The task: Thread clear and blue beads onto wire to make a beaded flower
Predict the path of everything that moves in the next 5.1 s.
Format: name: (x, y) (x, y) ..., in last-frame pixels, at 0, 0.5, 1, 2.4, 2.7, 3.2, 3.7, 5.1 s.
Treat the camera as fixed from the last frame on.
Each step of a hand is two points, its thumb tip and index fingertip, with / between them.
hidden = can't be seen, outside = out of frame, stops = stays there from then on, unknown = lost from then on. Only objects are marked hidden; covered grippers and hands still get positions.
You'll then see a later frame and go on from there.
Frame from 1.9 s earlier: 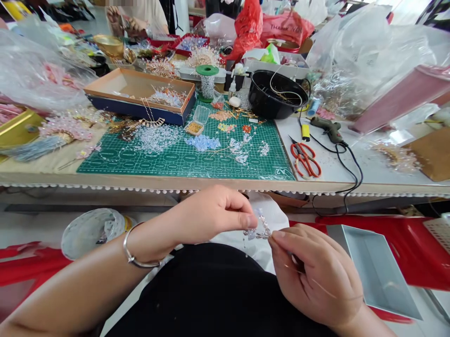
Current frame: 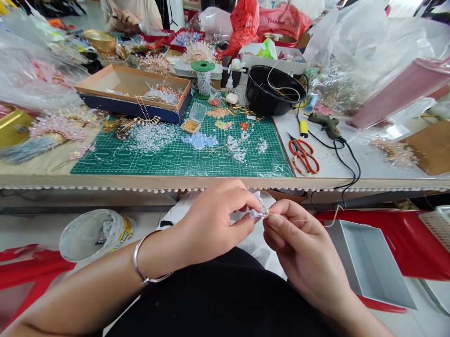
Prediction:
beaded wire flower sprig: (259, 211) (258, 212) (274, 200) (262, 230) (246, 245) (251, 247) (259, 211) (247, 219)
left hand: (254, 215)/(259, 216) (244, 210)/(256, 209) (227, 199)/(242, 183) (253, 223)/(248, 230) (256, 214)/(246, 219) (252, 222)/(251, 221) (258, 214)/(259, 224) (252, 225)/(246, 224)
right hand: (271, 215)/(272, 221) (264, 214)/(262, 223) (281, 208)/(280, 211) (256, 231)/(257, 239) (259, 241)/(255, 248) (264, 248)/(257, 246) (268, 216)/(263, 216) (263, 215)/(259, 218)

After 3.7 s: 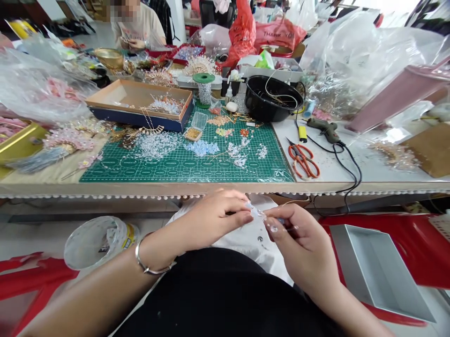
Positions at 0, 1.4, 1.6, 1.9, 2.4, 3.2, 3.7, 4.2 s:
beaded wire flower sprig: (259, 216) (247, 224) (247, 221) (252, 221) (253, 227) stops
left hand: (258, 219)/(259, 229) (252, 229)/(246, 228) (248, 220)/(248, 225) (251, 218)/(249, 218) (249, 218)/(247, 223) (253, 221)/(250, 228) (256, 223)/(247, 228) (257, 226)/(247, 230)
right hand: (268, 221)/(263, 220) (263, 220)/(259, 222) (249, 218)/(251, 226) (252, 221)/(257, 229) (259, 237)/(256, 234) (259, 235)/(257, 233) (257, 222)/(264, 227) (290, 228)/(272, 213)

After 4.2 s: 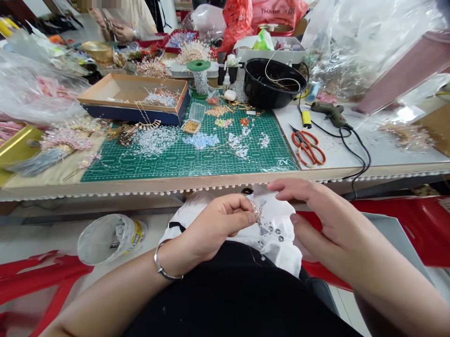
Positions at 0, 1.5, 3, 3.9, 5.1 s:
beaded wire flower sprig: (261, 217) (258, 205) (258, 207) (259, 211) (260, 210)
left hand: (262, 216)/(251, 221) (254, 208)/(250, 214) (257, 217)/(249, 219) (263, 223)/(254, 224) (261, 211)/(258, 213)
right hand: (297, 217)/(278, 202) (290, 198)/(281, 190) (284, 203)/(281, 193) (273, 209)/(274, 216) (258, 223)/(263, 215)

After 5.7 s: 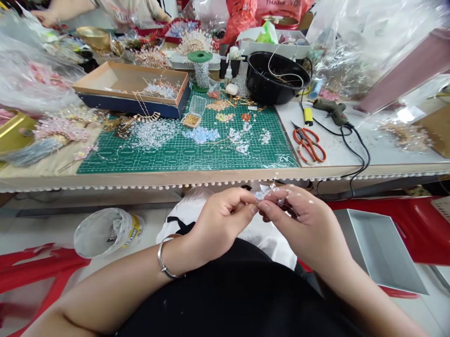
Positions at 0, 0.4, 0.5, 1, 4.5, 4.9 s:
beaded wire flower sprig: (266, 194) (258, 195) (258, 196) (260, 219) hidden hidden
left hand: (259, 206)/(259, 214) (253, 199)/(253, 201) (253, 200)/(253, 203) (261, 211)/(257, 220) (237, 227)/(235, 230) (206, 150)/(207, 158)
right hand: (262, 203)/(264, 210) (263, 215)/(264, 214) (264, 216)/(263, 217) (264, 228)/(248, 205) (252, 233)/(237, 214) unknown

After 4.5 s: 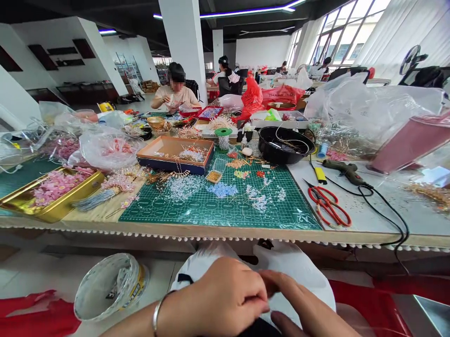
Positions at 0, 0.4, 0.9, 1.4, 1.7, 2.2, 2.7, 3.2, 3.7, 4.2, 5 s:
thin gold wire: hidden hidden hidden hidden (355, 263) (353, 273) (354, 277) (357, 286) (364, 296) (379, 316) (385, 316)
left hand: (262, 306)/(261, 310) (231, 214)/(231, 220) (223, 174)/(222, 170) (231, 173)/(229, 176) (272, 243)/(268, 249) (277, 268)/(275, 271) (278, 273)/(274, 276) (281, 273)/(278, 275) (270, 281)/(285, 282) (276, 278)/(276, 265) (287, 278)/(287, 286)

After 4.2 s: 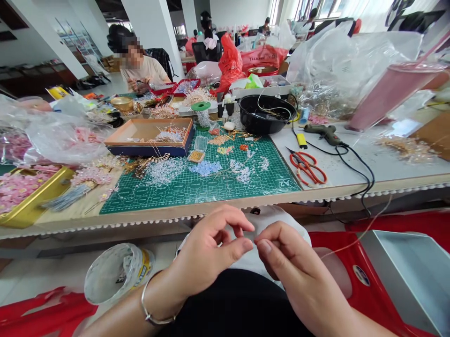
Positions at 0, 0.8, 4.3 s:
red-handled pliers: (300, 166) (300, 166) (348, 256)
thin gold wire: (336, 251) (342, 250) (287, 213)
left hand: (247, 237)/(247, 226) (257, 235)/(257, 242) (291, 236)/(284, 239)
right hand: (263, 238)/(262, 256) (276, 254)/(274, 264) (331, 260)/(337, 256)

